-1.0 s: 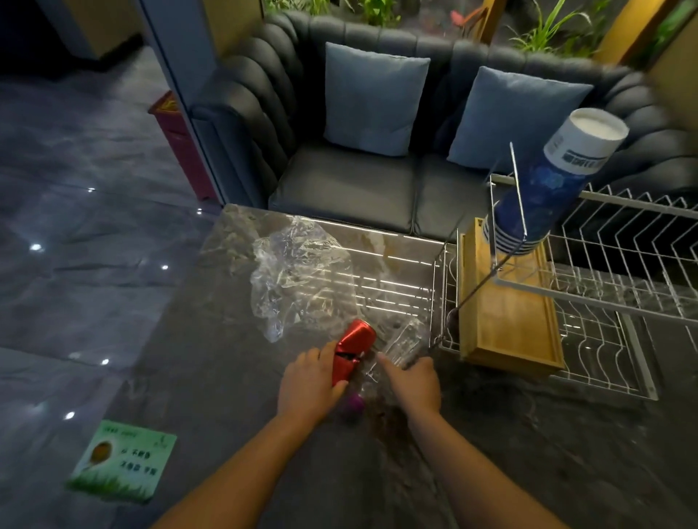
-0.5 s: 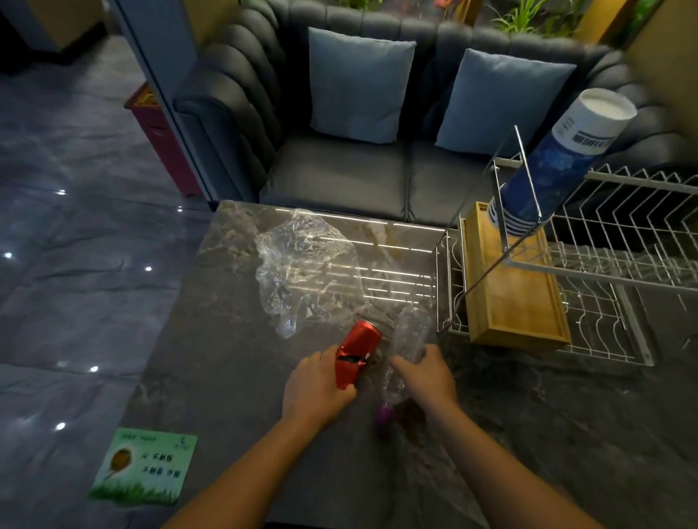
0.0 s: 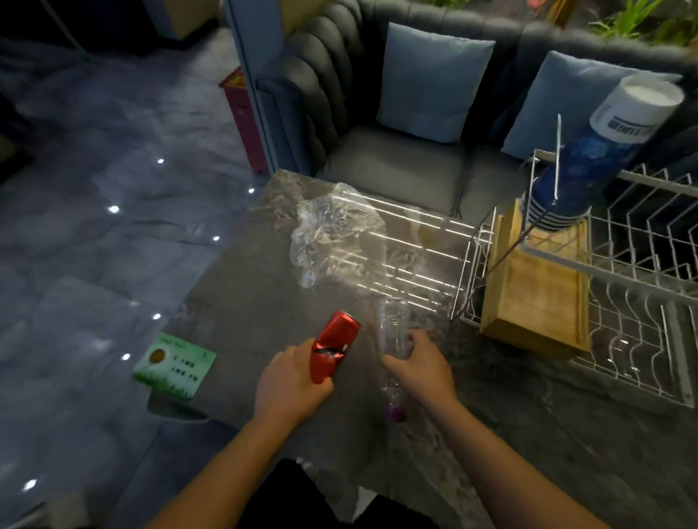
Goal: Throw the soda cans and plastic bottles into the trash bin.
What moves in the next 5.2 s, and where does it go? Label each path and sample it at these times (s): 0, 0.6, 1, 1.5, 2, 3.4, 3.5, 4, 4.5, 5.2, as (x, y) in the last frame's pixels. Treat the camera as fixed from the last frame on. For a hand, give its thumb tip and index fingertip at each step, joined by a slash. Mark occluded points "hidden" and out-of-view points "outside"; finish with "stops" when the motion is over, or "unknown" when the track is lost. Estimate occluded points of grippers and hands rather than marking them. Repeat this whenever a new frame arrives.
crushed red soda can: (333, 346) (207, 409) (121, 426) (65, 418) (85, 379) (200, 388) (202, 387) (209, 384) (217, 381) (217, 381)
clear plastic bottle with purple cap: (394, 351) (265, 384) (173, 401) (94, 371) (80, 344) (196, 384) (196, 384) hidden hidden hidden
left hand: (329, 374)/(323, 346) (189, 461)/(175, 439) (73, 482)/(60, 474) (19, 443)/(8, 432) (32, 380)/(31, 375) (164, 384)/(167, 377) (165, 384)/(169, 377) (170, 388)/(174, 381) (150, 379)/(154, 375) (82, 360)/(99, 341)
right hand: (381, 357)/(399, 340) (254, 402)/(271, 369) (154, 421)/(181, 385) (83, 388)/(106, 366) (65, 356)/(90, 342) (188, 391)/(201, 389) (188, 391)/(200, 389) (191, 395)/(204, 391) (176, 384)/(190, 379) (113, 350)/(138, 341)

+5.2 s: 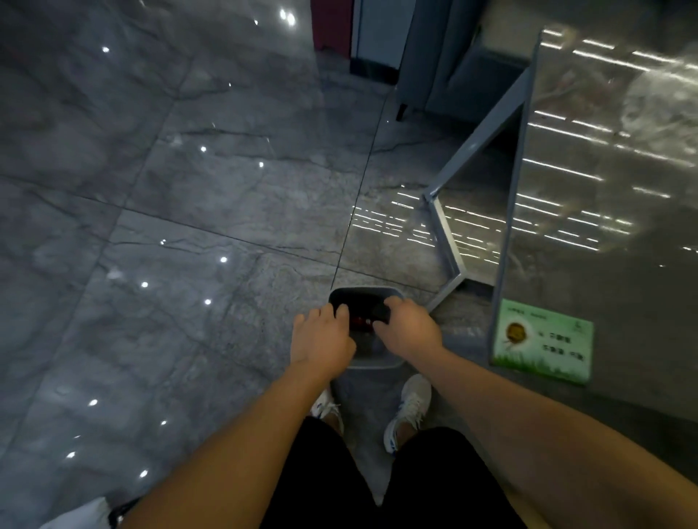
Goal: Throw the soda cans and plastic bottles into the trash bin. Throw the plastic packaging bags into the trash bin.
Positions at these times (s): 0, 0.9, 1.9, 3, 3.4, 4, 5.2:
crumpled clear plastic bag: (663, 115) (663, 115) (663, 115) (513, 202) (412, 234) (361, 302) (364, 309)
left hand: (344, 336)/(341, 309) (516, 327)/(502, 287) (584, 242)/(559, 209) (600, 205)/(554, 188) (452, 250)/(445, 230) (368, 301)/(354, 301) (383, 325)/(343, 312)
right hand: (376, 319)/(387, 302) (602, 346)/(614, 319) outside (595, 227)/(580, 217) (538, 233)/(521, 206) (498, 226)/(512, 186) (502, 220)/(523, 179)

